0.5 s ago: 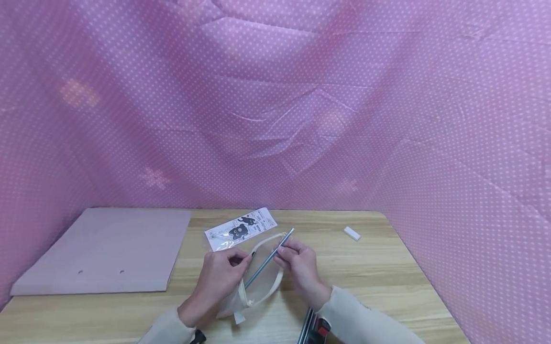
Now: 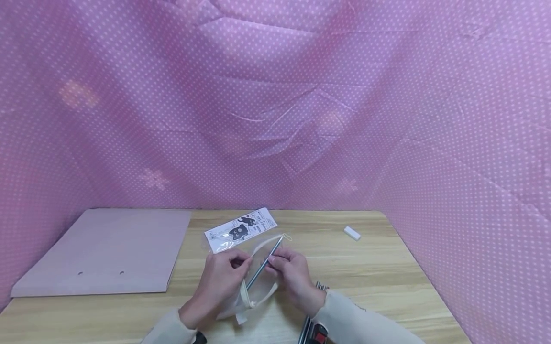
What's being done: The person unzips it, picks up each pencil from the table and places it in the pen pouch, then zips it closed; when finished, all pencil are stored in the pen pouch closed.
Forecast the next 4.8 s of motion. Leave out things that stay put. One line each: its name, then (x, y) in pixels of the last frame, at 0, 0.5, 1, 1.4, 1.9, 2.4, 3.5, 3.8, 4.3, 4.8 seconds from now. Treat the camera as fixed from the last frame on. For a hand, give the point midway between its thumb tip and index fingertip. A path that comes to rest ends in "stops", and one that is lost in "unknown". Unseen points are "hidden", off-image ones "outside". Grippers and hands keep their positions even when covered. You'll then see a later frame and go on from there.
teal striped pencil: (261, 268) (259, 269) (250, 273) (250, 271) stops
blue striped pencil: hidden hidden hidden hidden (307, 317) (307, 317) (307, 317) (308, 314) (298, 297) (281, 259)
right hand: (266, 256) (265, 257) (262, 257) (270, 248) (293, 243) (288, 294) (298, 336) (297, 334) (282, 303) (285, 236)

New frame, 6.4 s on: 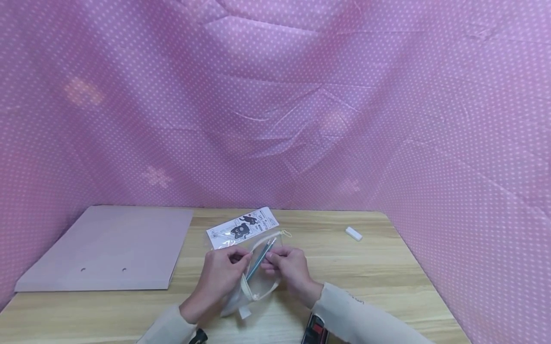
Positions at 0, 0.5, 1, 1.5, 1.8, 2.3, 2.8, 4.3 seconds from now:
black pencil: hidden hidden (312, 317) (312, 317) (312, 317) (312, 317) (312, 315) (299, 229)
right hand: (262, 255) (266, 251) (280, 260) (293, 325) (301, 341) (305, 337) (304, 332) (306, 218)

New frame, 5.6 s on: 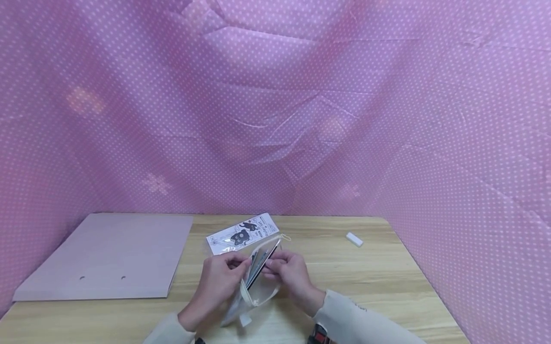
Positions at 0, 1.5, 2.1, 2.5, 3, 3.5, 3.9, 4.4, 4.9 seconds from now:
teal pencil: (317, 323) (317, 323) (317, 323) (317, 323) (317, 323) (315, 322) (306, 307) (309, 255) (293, 238)
right hand: (263, 259) (289, 239) (296, 297) outside outside outside (288, 314) (302, 237) (303, 219)

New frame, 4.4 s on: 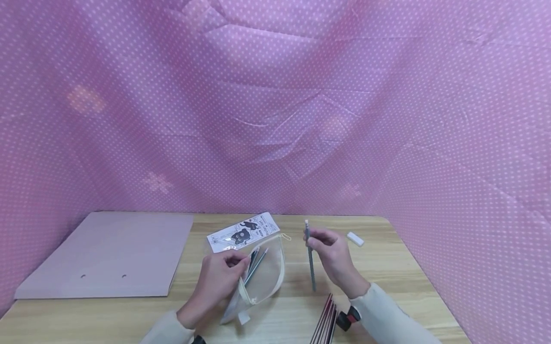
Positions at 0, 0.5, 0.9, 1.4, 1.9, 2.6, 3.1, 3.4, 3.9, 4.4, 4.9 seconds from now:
teal pencil: (310, 255) (294, 238) (282, 243) (267, 257) (258, 269) (251, 275) hidden hidden hidden hidden hidden
right hand: (303, 237) (304, 219) (294, 226) (275, 244) (265, 255) (272, 249) (292, 244) (311, 242) (298, 278) outside (306, 334)

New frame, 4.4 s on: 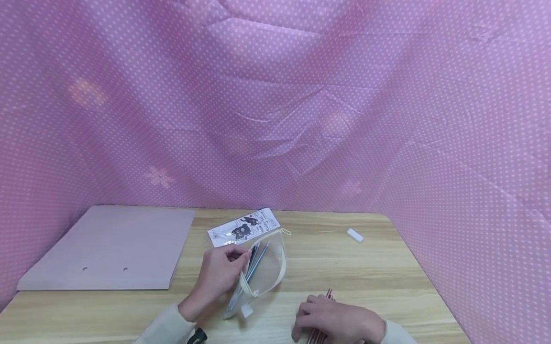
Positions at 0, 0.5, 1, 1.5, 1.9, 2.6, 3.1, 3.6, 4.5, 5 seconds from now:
red striped pencil: (318, 319) (313, 318) (311, 314) (299, 293) (294, 255) (300, 226) (287, 234) (271, 256) (257, 267) (253, 271)
right hand: outside (305, 328) (301, 323) (291, 295) (289, 255) (304, 215) (294, 226) (275, 246) (262, 258) (272, 249)

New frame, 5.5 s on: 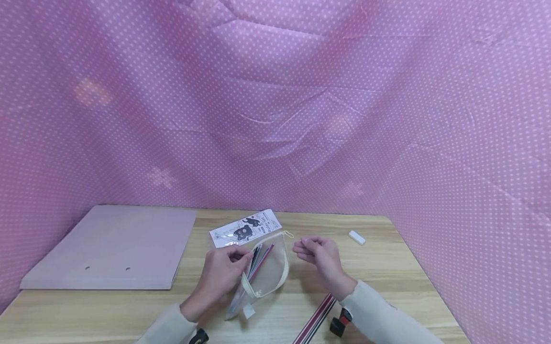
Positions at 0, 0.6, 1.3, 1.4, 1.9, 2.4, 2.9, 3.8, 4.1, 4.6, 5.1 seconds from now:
pink striped pencil: (312, 320) (312, 320) (312, 320) (312, 320) (311, 322) (313, 321) (304, 305) (304, 237) (307, 226) (289, 238) (274, 255)
right hand: (298, 239) (289, 288) (300, 333) (301, 334) (302, 333) (302, 331) (293, 309) (304, 220) (312, 215) (297, 228) (278, 245)

